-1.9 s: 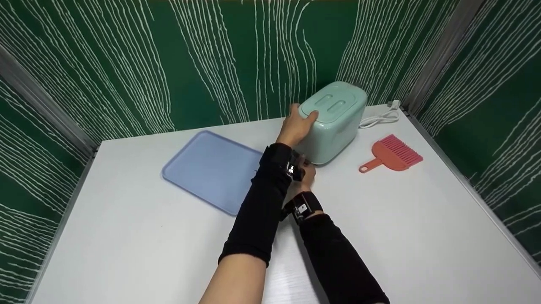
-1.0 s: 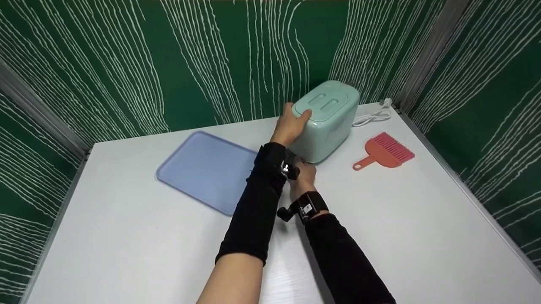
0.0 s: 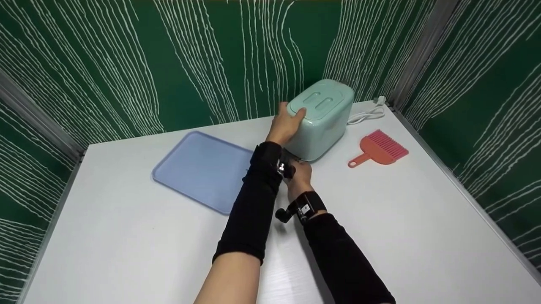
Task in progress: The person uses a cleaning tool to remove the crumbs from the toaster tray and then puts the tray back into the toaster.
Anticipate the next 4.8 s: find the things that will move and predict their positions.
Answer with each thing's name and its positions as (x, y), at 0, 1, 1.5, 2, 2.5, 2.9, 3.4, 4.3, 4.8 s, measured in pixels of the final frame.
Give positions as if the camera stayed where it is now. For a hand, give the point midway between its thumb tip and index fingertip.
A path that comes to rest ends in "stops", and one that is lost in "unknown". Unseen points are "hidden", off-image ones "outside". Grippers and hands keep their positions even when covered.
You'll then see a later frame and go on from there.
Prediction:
right hand: (296, 156) (298, 162) (293, 154) (298, 161) (293, 156) (294, 163) (293, 166) (291, 173) unknown

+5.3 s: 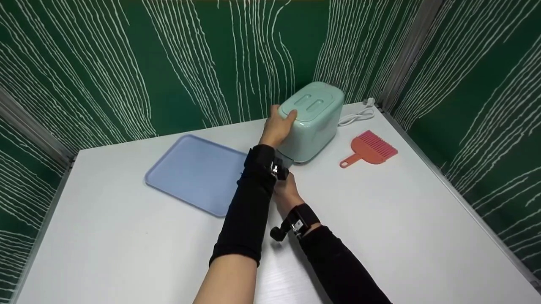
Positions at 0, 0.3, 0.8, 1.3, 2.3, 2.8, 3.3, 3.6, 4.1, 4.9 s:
grey metal crumb tray: (285, 162) (285, 162) (285, 163) (285, 163) (285, 163) (283, 164) (282, 165) (281, 167) (277, 169) (268, 174)
right hand: (280, 176) (281, 179) (279, 180) (276, 176) (276, 177) (274, 182) (280, 186) (278, 187) (274, 189) (267, 190)

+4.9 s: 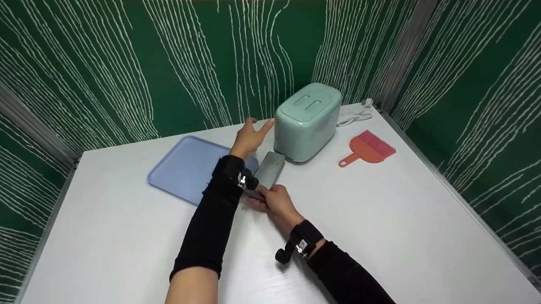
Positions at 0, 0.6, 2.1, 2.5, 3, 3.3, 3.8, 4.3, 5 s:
grey metal crumb tray: (267, 173) (263, 173) (252, 158) (248, 157) (243, 157) (240, 158) (238, 158) (236, 158) (227, 158)
left hand: (275, 118) (263, 133) (255, 165) (253, 166) (250, 167) (250, 165) (248, 165) (245, 167) (236, 167)
right hand: (267, 188) (266, 186) (259, 173) (258, 173) (253, 172) (251, 173) (248, 172) (246, 171) (262, 166)

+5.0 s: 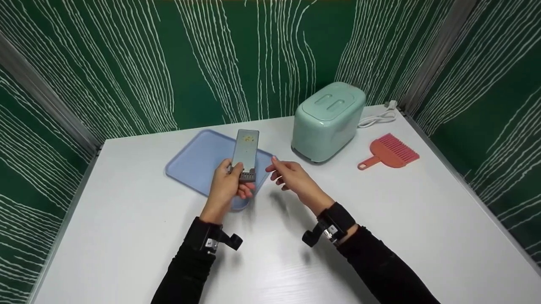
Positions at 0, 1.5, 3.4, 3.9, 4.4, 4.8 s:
grey metal crumb tray: (245, 155) (236, 153) (234, 153) (233, 153) stops
orange brush with pink bristles: (390, 152) (391, 152) (392, 147) (388, 148) (395, 142) (402, 134)
left hand: (254, 163) (245, 161) (243, 161) (241, 161) (239, 161) (234, 158)
right hand: (280, 164) (372, 155) (398, 159) (405, 163) (414, 157) (419, 148)

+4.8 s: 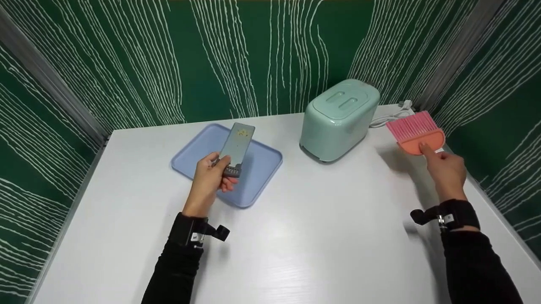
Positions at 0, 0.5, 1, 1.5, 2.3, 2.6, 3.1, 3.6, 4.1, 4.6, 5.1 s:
grey metal crumb tray: (236, 149) (228, 152) (225, 159) (229, 166) (217, 181) (213, 184) (212, 184) (215, 179) (216, 176) (218, 172) (221, 168)
orange brush with pink bristles: (418, 136) (407, 120) (369, 110) (296, 129) (238, 154) (232, 159) (231, 159) (237, 156) (241, 154) (247, 151) (254, 134)
left hand: (241, 154) (234, 159) (228, 163) (230, 166) (236, 175) (234, 175) (233, 175) (234, 174) (232, 173) stops
right hand: (434, 152) (425, 139) (392, 131) (325, 142) (270, 160) (265, 164) (265, 164) (269, 162) (270, 160) (275, 157) (285, 144)

